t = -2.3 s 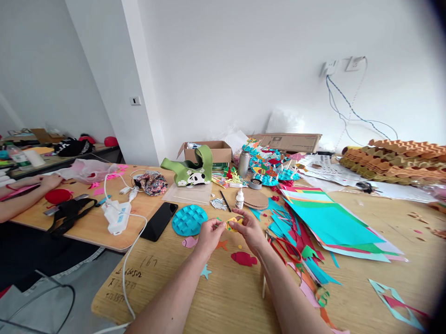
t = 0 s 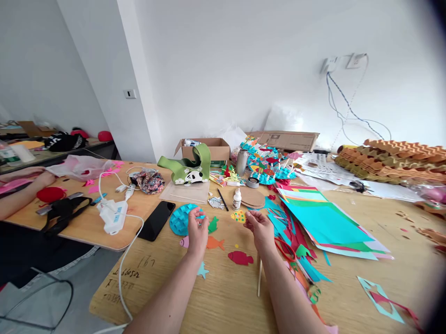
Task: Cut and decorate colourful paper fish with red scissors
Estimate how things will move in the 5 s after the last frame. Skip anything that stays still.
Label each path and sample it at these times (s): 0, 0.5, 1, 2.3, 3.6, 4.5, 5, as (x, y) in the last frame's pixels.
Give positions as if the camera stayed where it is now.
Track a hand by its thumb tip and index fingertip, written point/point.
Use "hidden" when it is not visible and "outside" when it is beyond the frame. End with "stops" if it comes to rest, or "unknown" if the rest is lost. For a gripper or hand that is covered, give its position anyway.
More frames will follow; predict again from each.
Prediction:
yellow dotted paper fish: (239, 216) (236, 227) stops
right hand: (247, 212)/(250, 213) (240, 218)/(243, 222) (235, 210)/(236, 215) (233, 203)/(238, 203) (233, 199)/(236, 201) (250, 235)/(242, 222) (242, 225)/(238, 216)

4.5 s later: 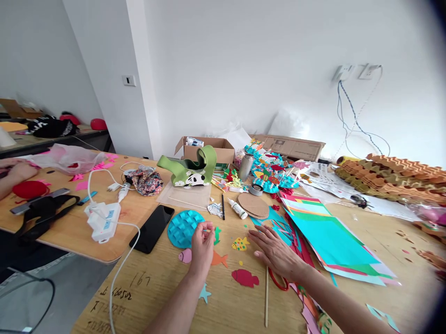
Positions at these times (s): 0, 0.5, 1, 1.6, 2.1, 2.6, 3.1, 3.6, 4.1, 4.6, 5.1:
yellow dotted paper fish: (240, 244) (240, 244) (240, 244) (240, 244) (237, 243) (236, 243) (239, 241) (243, 239) (240, 238) (244, 239) (240, 233)
right hand: (255, 252)/(246, 236) (247, 239)/(242, 228) (254, 230)/(252, 233) (249, 257)/(243, 247) (239, 250)/(237, 241) (243, 251)/(239, 240) (255, 244)/(246, 240) (258, 246)/(245, 240) (242, 247)/(230, 246) (251, 247)/(249, 248) (244, 248)/(242, 240)

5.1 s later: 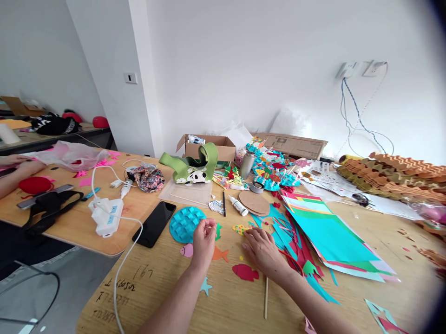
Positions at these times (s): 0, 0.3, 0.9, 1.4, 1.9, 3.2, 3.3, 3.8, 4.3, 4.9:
left hand: (218, 224)/(216, 224) (217, 223)/(215, 224) (206, 216)/(205, 219) (197, 214)/(206, 225) (200, 215)/(206, 225) (208, 217)/(211, 229) (206, 216)/(209, 228) (206, 217)/(207, 218) stops
right hand: (244, 244)/(243, 236) (240, 238)/(239, 232) (254, 246)/(255, 251) (242, 272)/(245, 263) (242, 275)/(246, 269) (263, 254)/(253, 249) (262, 250)/(256, 248) (235, 251)/(233, 252) (222, 246)/(221, 247) (242, 291)/(232, 291)

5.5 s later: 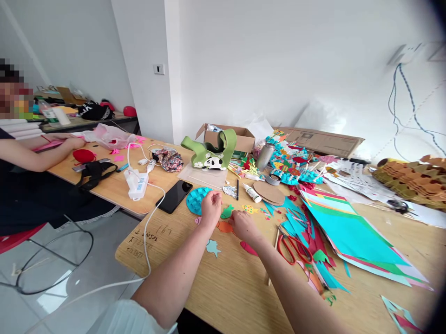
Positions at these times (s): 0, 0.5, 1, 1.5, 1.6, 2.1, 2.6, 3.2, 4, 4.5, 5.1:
orange paper fish: (224, 226) (224, 226) (224, 226) (227, 225) (228, 225) (240, 218) (240, 218) (227, 227) (234, 232) stops
light blue paper fish: (212, 247) (212, 247) (212, 247) (212, 247) (212, 247) (212, 247) (212, 247) (212, 247) (218, 255) (227, 239) (237, 223)
left hand: (221, 194)/(221, 197) (219, 193)/(220, 195) (219, 193)/(220, 195) (220, 194)/(220, 195) (220, 194)/(221, 195) (241, 210)/(236, 203) (235, 214)/(236, 213) (222, 227)/(216, 229) (222, 204)/(217, 214) (231, 200)/(228, 219) (240, 218)/(238, 212)
right hand: (233, 220)/(230, 222) (239, 300)/(216, 289) (236, 231)/(237, 229) (237, 234)/(238, 230) (237, 234)/(238, 230) (245, 224)/(246, 225) (247, 223)/(248, 221) (235, 232)/(230, 235) (226, 267)/(225, 273) (251, 231)/(246, 233) (251, 223)/(249, 226)

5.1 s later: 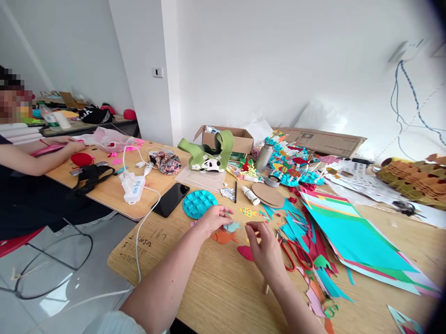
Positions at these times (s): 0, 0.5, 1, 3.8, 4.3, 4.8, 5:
light blue paper fish: (233, 226) (254, 224) (255, 229) (252, 233) stops
left hand: (236, 222)/(234, 215) (241, 228)/(242, 223) (244, 243)/(251, 245) (233, 218)/(238, 217) (232, 219)/(238, 218) (251, 240)/(257, 233) (255, 245)/(260, 235)
right hand: (247, 227)/(245, 230) (260, 223)/(258, 231) (262, 225)/(262, 233) unknown

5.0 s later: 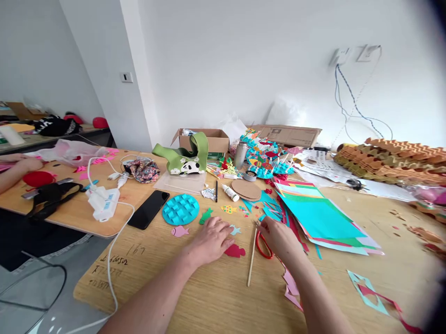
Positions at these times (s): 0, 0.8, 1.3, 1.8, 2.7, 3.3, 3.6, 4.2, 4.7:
pink paper fish: (180, 231) (180, 231) (180, 231) (180, 231) (180, 231) (180, 231) (182, 232) (228, 280) (241, 275)
red scissors: (264, 243) (264, 243) (264, 243) (272, 245) (277, 223) (287, 221) (286, 223) (284, 229) (290, 229)
left hand: (233, 242)/(238, 231) (233, 243)/(236, 236) (233, 243)/(236, 236) (231, 238)/(235, 231) (213, 213)/(215, 207) (187, 206)/(189, 206) (175, 243)/(185, 233) (227, 308)/(236, 285) (237, 271)/(241, 259)
right hand: (261, 224)/(262, 229) (249, 236)/(235, 237) (265, 232)/(267, 235) (265, 239)/(271, 242) (270, 218)/(275, 222) (279, 214)/(285, 216) (279, 214)/(285, 215) (275, 215)/(281, 215) (275, 217)/(280, 216)

